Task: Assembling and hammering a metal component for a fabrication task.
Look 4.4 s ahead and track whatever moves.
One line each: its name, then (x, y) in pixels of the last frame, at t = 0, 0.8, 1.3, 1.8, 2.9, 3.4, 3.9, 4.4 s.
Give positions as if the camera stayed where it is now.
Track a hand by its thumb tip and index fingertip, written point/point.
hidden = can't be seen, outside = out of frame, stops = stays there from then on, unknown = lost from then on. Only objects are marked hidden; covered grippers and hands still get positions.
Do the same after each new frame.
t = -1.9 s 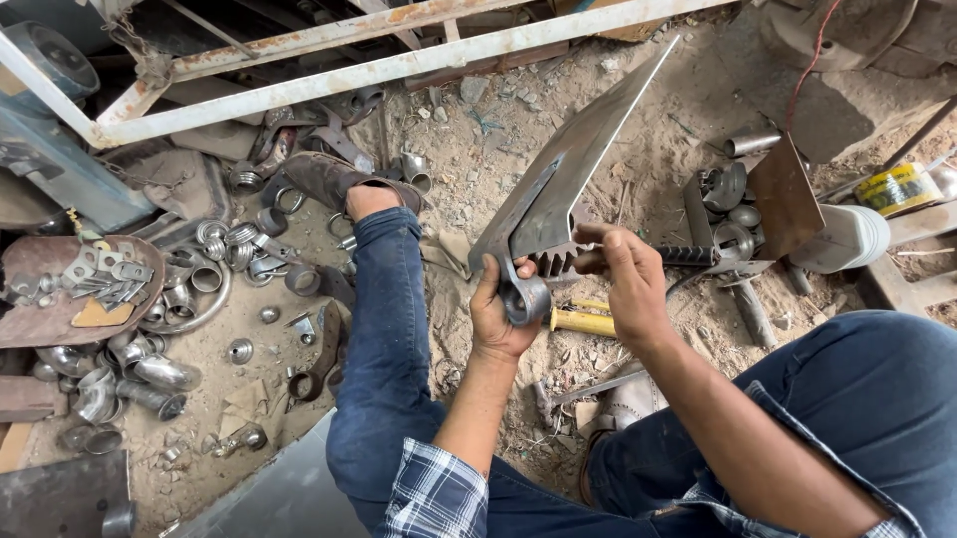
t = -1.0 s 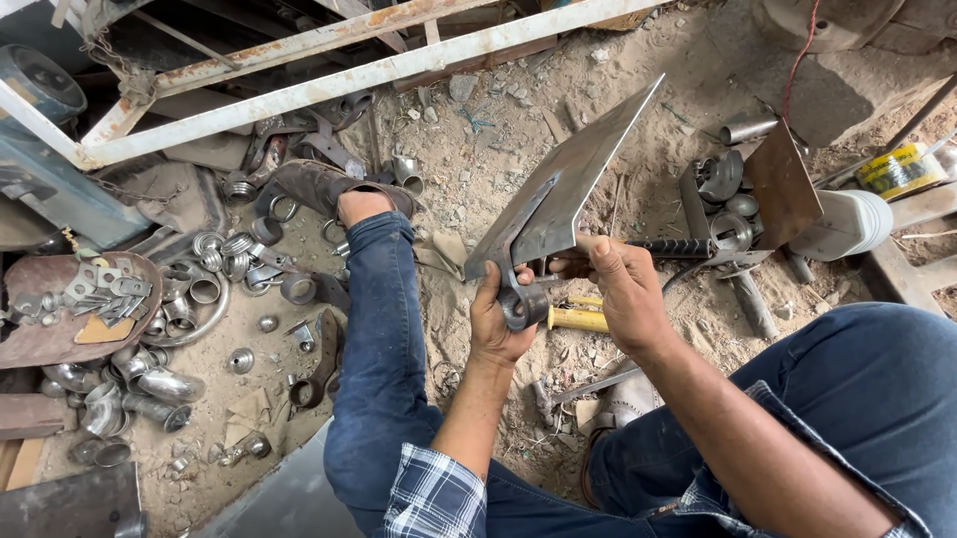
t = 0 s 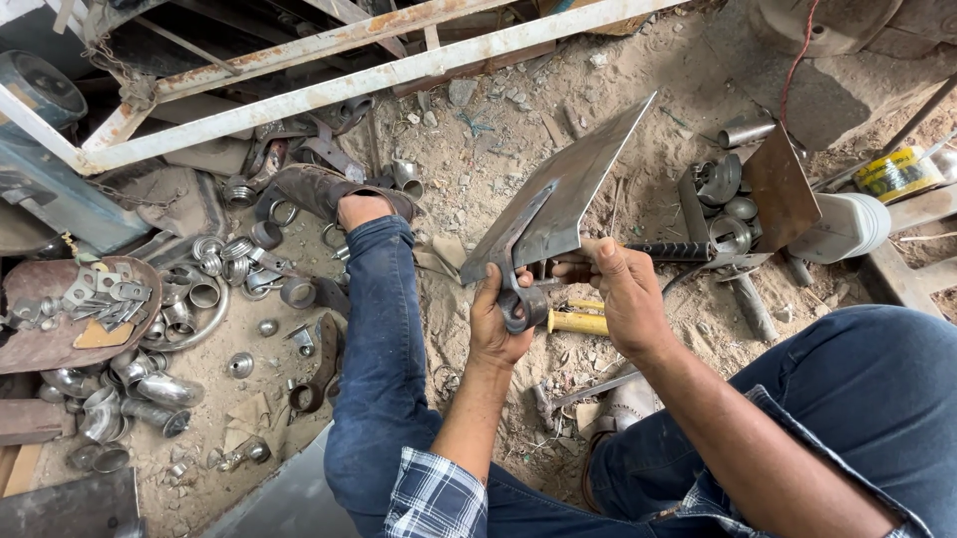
steel hoe blade with ring socket: (553, 200) (550, 201) (536, 218) (523, 212) stops
left hand: (487, 264)/(515, 259) (489, 264)/(516, 262) (505, 268)/(518, 274) (533, 285)/(531, 280) (519, 287)/(533, 288) (517, 286)/(528, 292) (523, 275)/(533, 285) (526, 276)/(529, 293)
right hand: (606, 241)/(563, 249) (607, 240)/(564, 252) (607, 245)/(584, 262) (613, 256)/(598, 265) (605, 259)/(589, 271) stops

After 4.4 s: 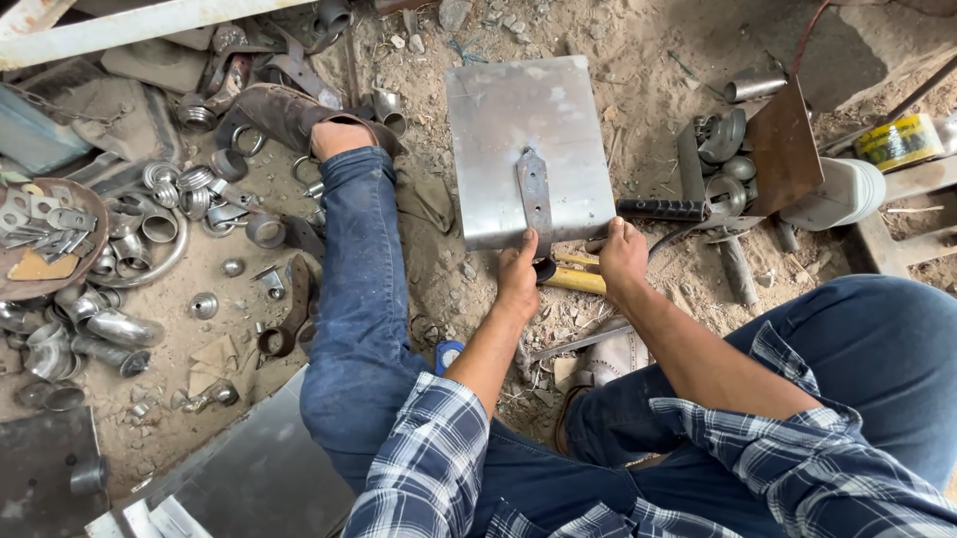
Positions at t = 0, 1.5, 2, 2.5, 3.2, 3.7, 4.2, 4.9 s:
steel hoe blade with ring socket: (529, 155) (519, 149) (525, 151) (523, 154) (523, 141) (524, 129) (531, 134) (532, 128)
ball-peen hammer with metal handle: (568, 347) (568, 347) (568, 347) (568, 347) (568, 347) (552, 326) (548, 329) (616, 206)
left hand: (530, 231)/(530, 250) (512, 230)/(526, 239) (520, 227)/(530, 242) (520, 230)/(533, 243) (471, 211)/(426, 215) (474, 195)/(475, 201) (490, 191)/(480, 202) (517, 157)/(523, 160)
right hand: (616, 217)/(594, 232) (580, 189)/(582, 193) (583, 191)/(588, 198) (581, 192)/(585, 197) (617, 220)/(598, 227) (560, 312)/(566, 293) (571, 330)/(578, 324) (639, 220)/(651, 253)

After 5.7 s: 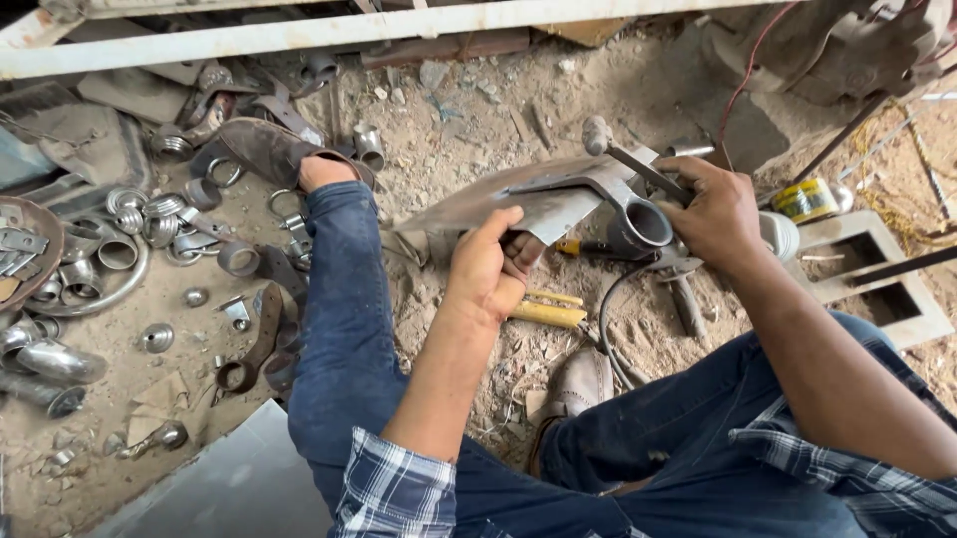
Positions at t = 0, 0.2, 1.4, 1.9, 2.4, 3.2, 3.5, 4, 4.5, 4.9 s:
steel hoe blade with ring socket: (531, 197) (530, 192) (578, 149) (586, 162) (585, 167) (582, 157) (578, 163) (568, 145) (560, 163) (575, 152)
ball-peen hammer with metal handle: (650, 175) (647, 149) (710, 93) (780, 79) (771, 96) (808, 130) (767, 114) (878, 80) (621, 163) (657, 205)
left hand: (515, 211)/(518, 214) (515, 206)/(518, 209) (541, 173)/(529, 161) (533, 178)/(533, 169) (530, 184)/(529, 176) (522, 184)/(519, 174) (521, 184)/(519, 176) (517, 177)/(517, 174) (525, 186)/(523, 183) (530, 190)/(524, 190)
right hand: (645, 202)/(659, 162) (646, 171)/(652, 132) (675, 108)/(677, 114) (776, 161)/(754, 195) (776, 181)/(771, 214) (791, 211)/(778, 255) (747, 204)/(738, 239) (881, 170)/(825, 205) (678, 238)/(667, 264) (704, 246)/(696, 275)

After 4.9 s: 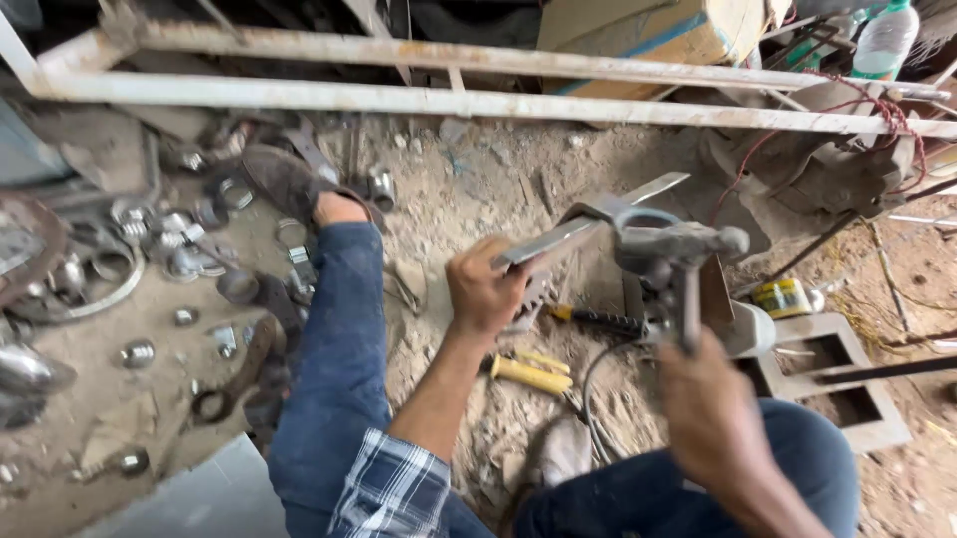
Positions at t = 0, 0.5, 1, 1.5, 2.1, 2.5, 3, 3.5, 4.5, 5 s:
steel hoe blade with ring socket: (586, 221) (587, 244) (593, 238) (584, 241) (538, 296) (503, 259) (505, 258) (509, 251) stops
ball-peen hammer with metal handle: (688, 306) (727, 255) (736, 264) (744, 271) (659, 293) (617, 299) (616, 293) (591, 304) (514, 390) (538, 343)
left hand: (540, 251)/(532, 249) (543, 260)/(538, 257) (540, 259)/(535, 255) (525, 259)/(524, 244) (496, 320)/(513, 312) (444, 295)/(484, 281) (429, 299)/(427, 302) (459, 294)/(451, 299) (462, 288)/(459, 298) (461, 282)/(455, 295)
right hand: (703, 328)/(693, 354) (753, 289)/(728, 313) (773, 343)/(770, 350) (752, 277)/(718, 300) (645, 299)/(642, 310) (594, 301)/(594, 304) (584, 310)/(599, 303) (592, 315)/(584, 329) (529, 410)/(536, 427) (551, 359)/(535, 374)

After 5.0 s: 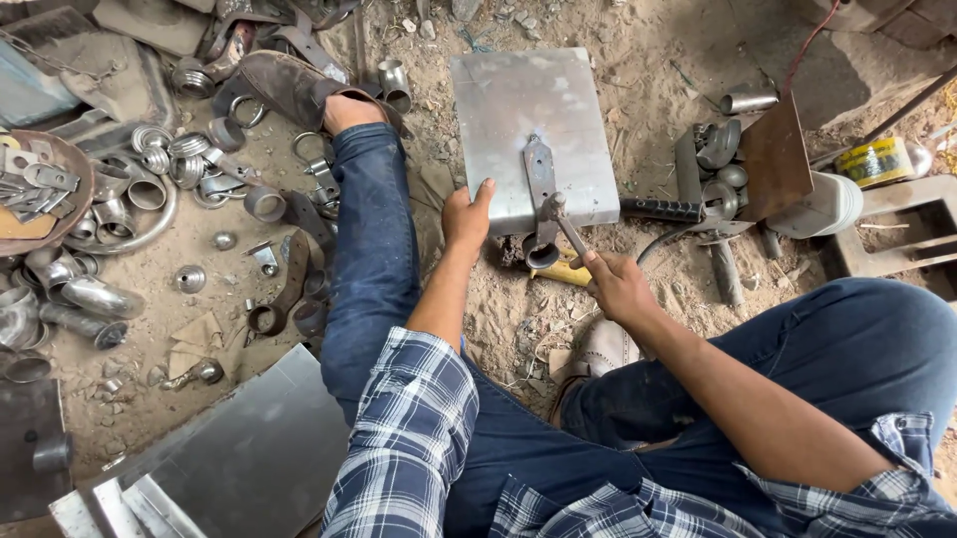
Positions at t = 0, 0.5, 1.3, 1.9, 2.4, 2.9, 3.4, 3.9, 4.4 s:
steel hoe blade with ring socket: (534, 143) (534, 145) (528, 138) (520, 134) (525, 137) (520, 140) (516, 137) stops
ball-peen hammer with metal handle: (574, 239) (577, 239) (579, 222) (601, 216) (601, 241) (619, 231) (600, 241) (677, 174) (643, 197)
left hand: (491, 182)/(487, 198) (487, 180)/(486, 197) (477, 174)/(481, 191) (473, 174)/(480, 194) (491, 186)/(485, 215) (489, 191)/(486, 199) (501, 185)/(486, 197) stops
right hand: (588, 254)/(573, 271) (593, 251)/(581, 271) (589, 244)/(576, 256) (603, 236)/(591, 260) (596, 254)/(585, 282) (603, 249)/(592, 284) (591, 253)/(580, 287) (661, 209)/(628, 233) (628, 228)/(610, 261)

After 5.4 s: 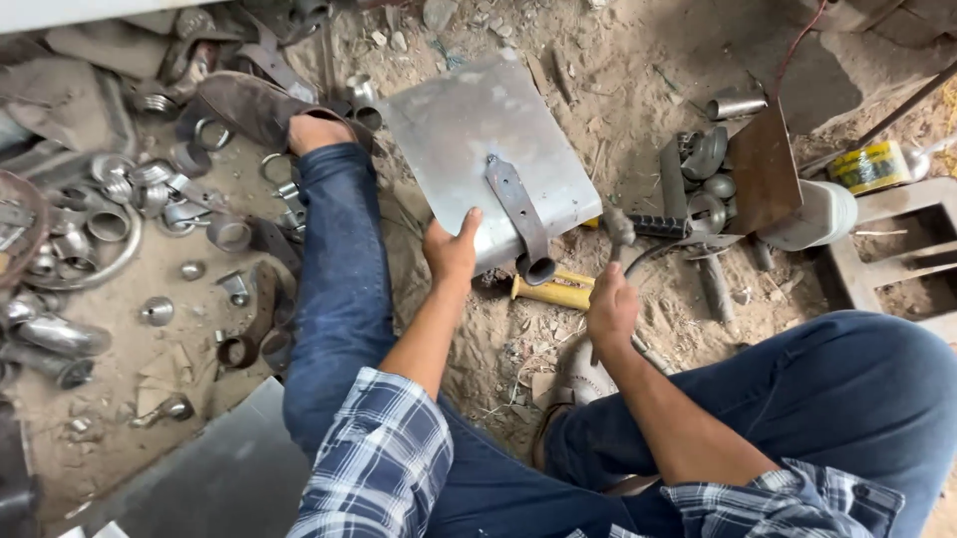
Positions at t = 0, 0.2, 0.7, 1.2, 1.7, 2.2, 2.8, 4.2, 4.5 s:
ball-peen hammer with metal handle: (615, 257) (618, 265) (605, 308) stops
left hand: (474, 214)/(461, 209) (476, 213)/(464, 207) (479, 214)/(457, 217) (480, 213)/(457, 213) (479, 211)/(457, 211) (485, 233)/(416, 230) (523, 252)/(524, 265) stops
right hand: (600, 276)/(598, 291) (618, 274)/(612, 293) (554, 280)/(587, 252) (504, 275)/(553, 261) (502, 276)/(551, 263) (516, 273)/(560, 255) (550, 224)/(594, 198) (555, 229)/(612, 191) (550, 233)/(604, 199)

